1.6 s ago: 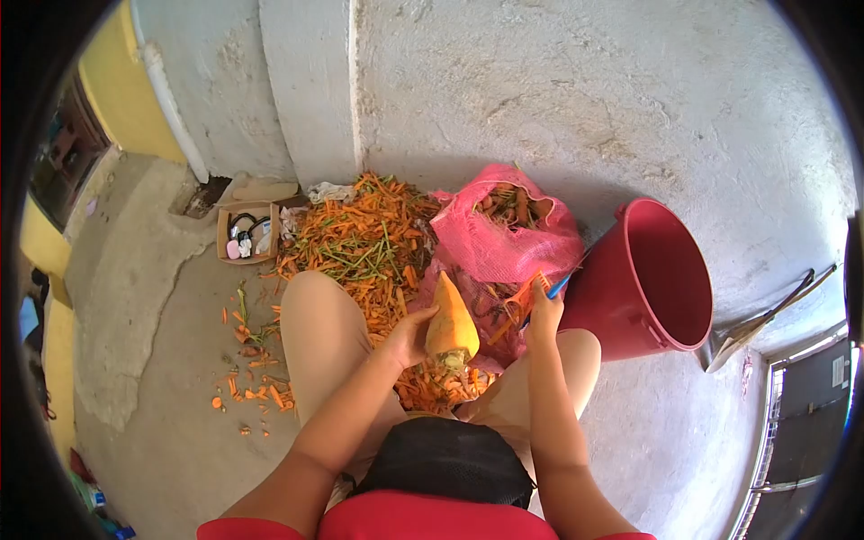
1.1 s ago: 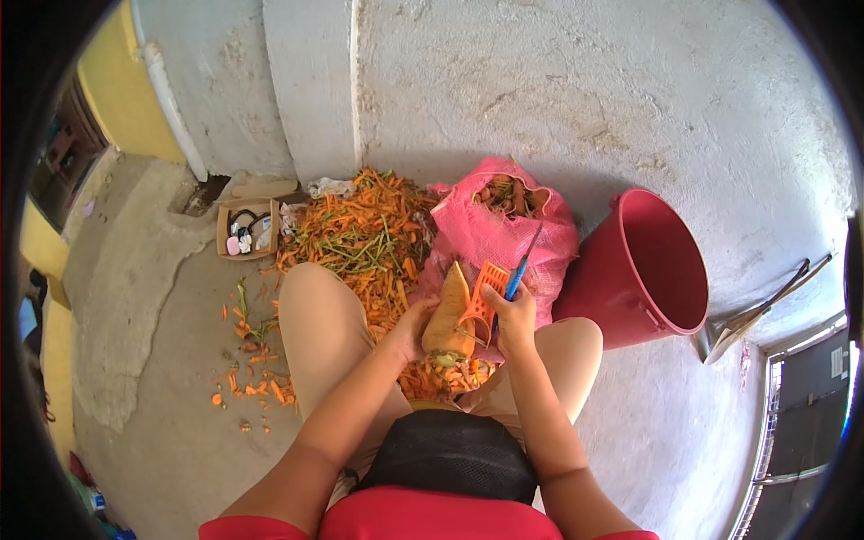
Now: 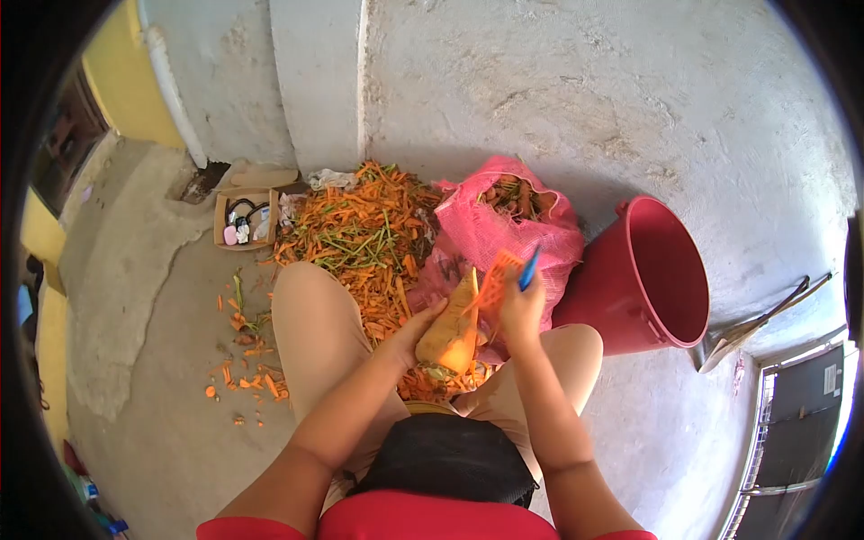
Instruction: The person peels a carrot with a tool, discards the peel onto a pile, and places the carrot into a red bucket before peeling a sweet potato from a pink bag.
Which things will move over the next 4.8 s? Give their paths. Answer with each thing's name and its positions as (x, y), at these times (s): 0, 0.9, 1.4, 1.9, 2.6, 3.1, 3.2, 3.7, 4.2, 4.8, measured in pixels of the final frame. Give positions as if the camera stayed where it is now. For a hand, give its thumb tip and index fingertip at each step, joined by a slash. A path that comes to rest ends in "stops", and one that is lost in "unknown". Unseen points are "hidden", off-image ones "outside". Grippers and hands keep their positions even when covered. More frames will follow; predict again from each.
large carrot: (452, 332) (445, 317) (444, 331) (456, 337) (446, 339) (438, 324) (440, 324) (443, 339) (446, 330) (435, 306)
orange peeler: (495, 283) (482, 274) (462, 303) (535, 264) (466, 288) (511, 258) (486, 271) (449, 299) (530, 263) (479, 297)
blue-handled knife: (533, 258) (512, 250) (490, 268) (568, 242) (491, 254) (539, 235) (515, 248) (464, 264) (557, 241) (520, 278)
left hand: (448, 299)/(475, 312) (441, 285)/(460, 297) (442, 290)/(463, 297) (454, 303)/(469, 316) (449, 295)/(466, 308) (438, 295)/(434, 297) (434, 291)/(436, 298) (440, 290)/(459, 303) (446, 295)/(457, 310) (428, 274)/(446, 282)
right hand: (509, 268)/(512, 273) (493, 260)/(498, 265) (479, 282)/(488, 276) (546, 252)/(549, 261) (483, 271)/(492, 273) (525, 245)/(529, 250) (500, 257)/(505, 259) (462, 279)/(469, 275) (543, 252)/(549, 258) (493, 281)/(490, 287)

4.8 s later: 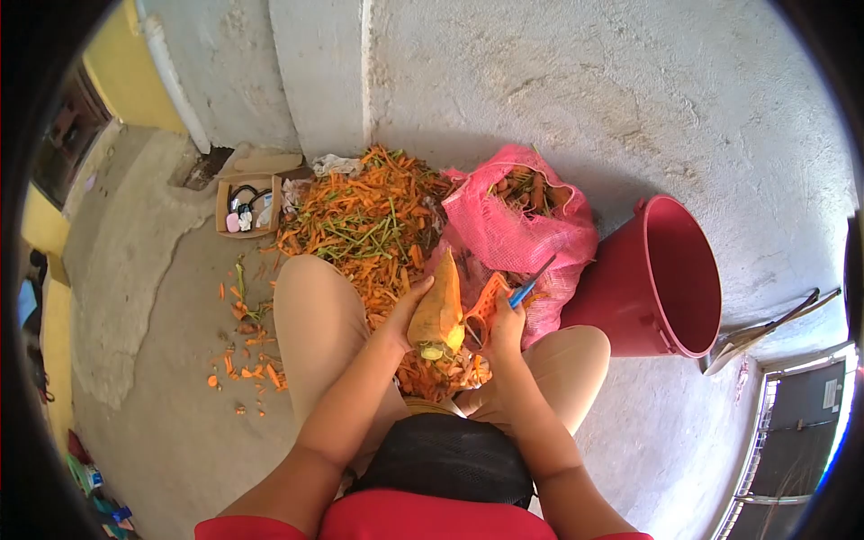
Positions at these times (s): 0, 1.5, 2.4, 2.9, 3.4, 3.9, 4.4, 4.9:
large carrot: (439, 312) (453, 338) (450, 339) (446, 326) (442, 319) (434, 311) (446, 319) (446, 339)
orange peeler: (486, 302) (479, 269) (489, 274) (502, 272) (465, 296) (458, 287) (512, 278) (484, 276)
blue-handled knife: (531, 283) (503, 231) (520, 247) (541, 248) (498, 261) (485, 244) (552, 252) (518, 246)
left hand: (431, 278)/(451, 286) (450, 298)/(470, 312) (450, 299)/(471, 317) (447, 293)/(464, 303) (440, 282)/(464, 293) (432, 273)/(455, 281) (446, 286)/(466, 298) (449, 296)/(469, 309)
right hand: (501, 286)/(498, 292) (493, 248)/(500, 251) (511, 260)/(517, 265) (520, 256)/(521, 261) (482, 278)/(487, 280) (473, 260)/(475, 266) (527, 259)/(525, 263) (502, 256)/(510, 261)

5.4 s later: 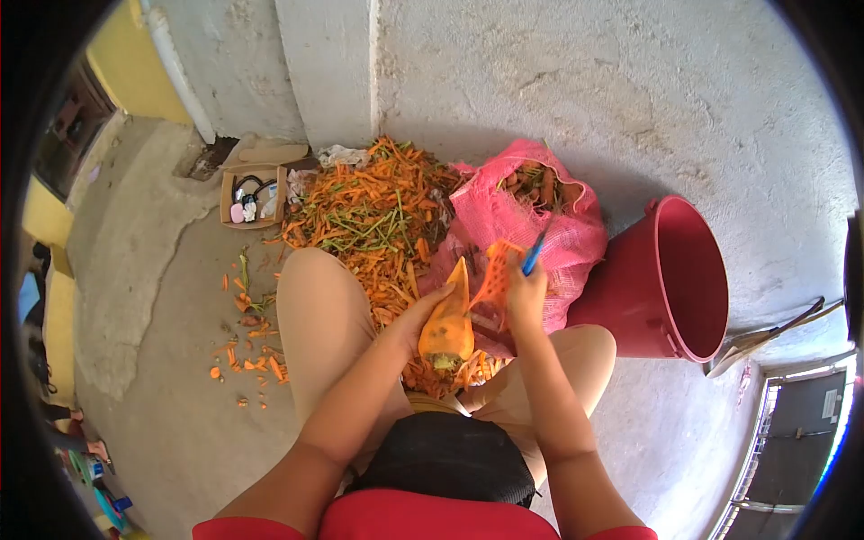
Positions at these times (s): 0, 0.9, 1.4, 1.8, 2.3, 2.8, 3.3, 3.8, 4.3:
large carrot: (448, 324) (447, 333) (445, 325) (452, 345) (449, 322) (447, 329) (449, 320) (451, 316) (449, 338)
orange peeler: (494, 281) (549, 272) (473, 301) (492, 276) (497, 277) (466, 305) (489, 271) (484, 287) (467, 292)
blue-handled knife: (537, 244) (588, 259) (512, 266) (526, 245) (541, 247) (501, 271) (527, 252) (525, 253) (500, 253)
left hand: (449, 284)/(464, 296) (450, 293)/(467, 310) (448, 285)/(469, 296) (456, 299)/(474, 314) (443, 282)/(459, 294) (450, 290)/(471, 297) (448, 286)/(467, 294) (451, 284)/(470, 294) (451, 291)/(470, 304)
right hand: (509, 255)/(511, 258) (564, 256)/(560, 262) (482, 278)/(489, 281) (508, 255)/(518, 268) (512, 250)/(516, 259) (474, 282)/(482, 285) (504, 258)/(505, 269) (493, 264)/(492, 268) (476, 269)/(484, 276)

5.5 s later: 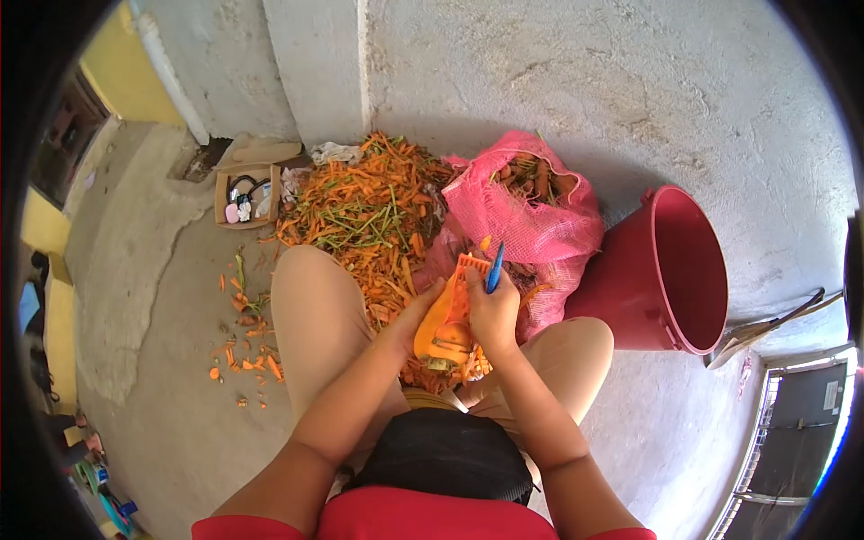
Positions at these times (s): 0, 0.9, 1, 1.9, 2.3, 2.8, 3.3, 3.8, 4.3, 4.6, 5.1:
large carrot: (439, 328) (450, 293) (452, 295) (464, 308) (471, 323) (456, 292) (453, 294) (452, 295) (456, 302) (452, 298) (457, 311)
orange peeler: (462, 293) (485, 327) (484, 325) (497, 304) (503, 294) (490, 353) (487, 366) (487, 359) (491, 362) (494, 344) (515, 351)
blue-handled knife: (498, 259) (481, 286) (482, 287) (500, 278) (529, 281) (484, 313) (480, 317) (483, 313) (486, 318) (484, 300) (494, 309)
left hand: (441, 278)/(466, 287) (454, 321)/(442, 284) (453, 322)/(442, 285) (419, 277)/(458, 285) (480, 356)/(473, 308) (460, 317)/(446, 280) (445, 315)/(432, 275) (444, 317)/(434, 278) (447, 325)/(441, 287) (456, 328)/(449, 301) (455, 338)/(457, 317)
right hand: (473, 269)/(475, 279) (484, 308)/(493, 311) (482, 307)/(491, 312) (490, 295)/(473, 293) (507, 293)/(501, 290) (497, 337)/(504, 334) (486, 345)/(495, 350) (482, 338)/(493, 345) (488, 340)/(499, 349) (498, 336)/(503, 332) (507, 331)/(514, 333)

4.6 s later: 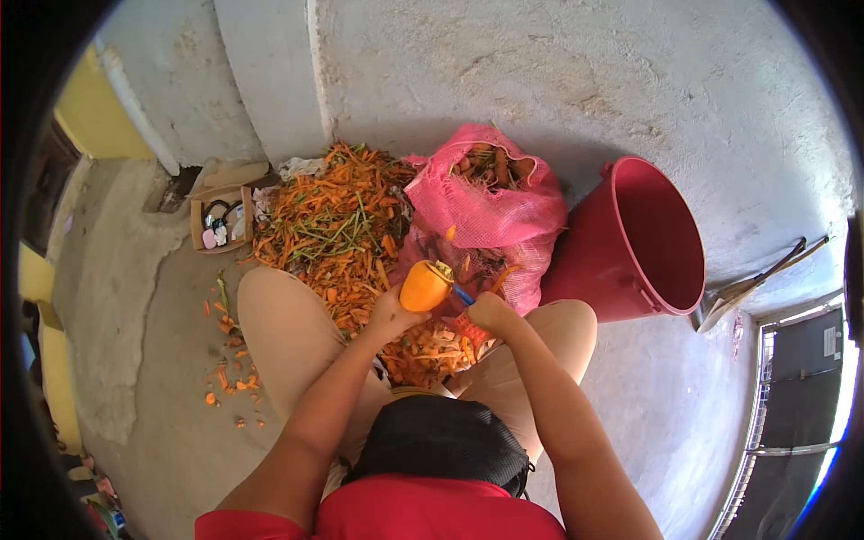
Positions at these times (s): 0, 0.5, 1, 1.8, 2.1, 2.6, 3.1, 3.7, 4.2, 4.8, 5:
large carrot: (423, 288) (429, 300) (431, 312) (429, 290) (424, 290) (428, 303) (434, 306) (431, 291) (442, 288) (432, 281) (429, 281)
orange peeler: (471, 328) (492, 332) (503, 336) (481, 331) (481, 324) (494, 325) (490, 330) (476, 330) (459, 334) (475, 332) (472, 340)
blue-handled knife: (455, 288) (466, 295) (469, 301) (463, 290) (460, 284) (465, 290) (469, 296) (460, 288) (471, 306) (467, 287) (461, 295)
left hand: (430, 315)/(421, 291) (430, 325)/(430, 306) (424, 335)/(434, 322) (428, 318)/(421, 279) (426, 320)/(423, 292) (422, 330)/(430, 308) (433, 342)/(435, 315) (428, 321)/(419, 282) (443, 314)/(431, 272) (441, 306)/(422, 264) (434, 305)/(418, 261)
right hand: (474, 320)/(478, 316) (481, 313)/(489, 315) (489, 317)/(493, 317) (479, 310)/(488, 312) (480, 303)/(484, 305) (485, 303)/(488, 303) (486, 312)/(491, 313) (473, 310)/(478, 310) (458, 309)/(460, 313) (475, 307)/(478, 307) (475, 318)/(478, 321)

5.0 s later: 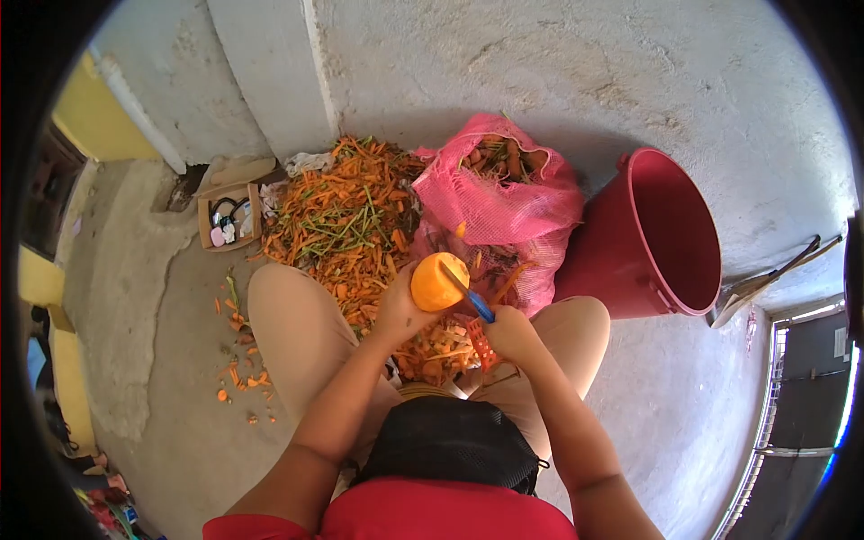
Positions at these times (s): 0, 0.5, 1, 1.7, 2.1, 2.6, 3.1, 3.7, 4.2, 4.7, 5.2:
large carrot: (437, 283) (430, 289) (432, 295) (439, 294) (436, 291) (446, 327) (412, 296) (606, 213) hidden hidden hidden
orange peeler: (482, 344) (483, 327) (473, 321) (477, 251) (498, 254) (468, 288) (496, 311) (597, 293) (587, 274) hidden hidden
blue-handled knife: (471, 297) (469, 290) (476, 280) (521, 222) (545, 236) (483, 262) (513, 269) (597, 283) (601, 269) (507, 236) (505, 273)
pink mesh sack of carrots: (498, 208) (498, 208) (498, 208) (498, 208) (498, 208) (498, 208) (498, 208) (498, 208) (498, 208) (502, 205) (510, 222)
left hand: (442, 308)/(425, 263) (437, 323)/(430, 280) (425, 332)/(443, 293) (444, 333)/(442, 283) (443, 321)/(427, 267) (453, 337)/(448, 298) (443, 322)/(424, 270) (525, 297)/(518, 244) (501, 270)/(490, 247) (475, 278)/(465, 260) (475, 341)/(466, 316)
right hand: (485, 322)/(488, 323) (485, 309)/(485, 309) (473, 297)/(476, 302) (500, 231)/(492, 245) (520, 240)/(509, 248) (461, 275)/(438, 273) (491, 274)/(465, 273) (623, 263)/(602, 241) (605, 251)/(592, 252) (525, 246)/(528, 242) (524, 284)/(530, 277)

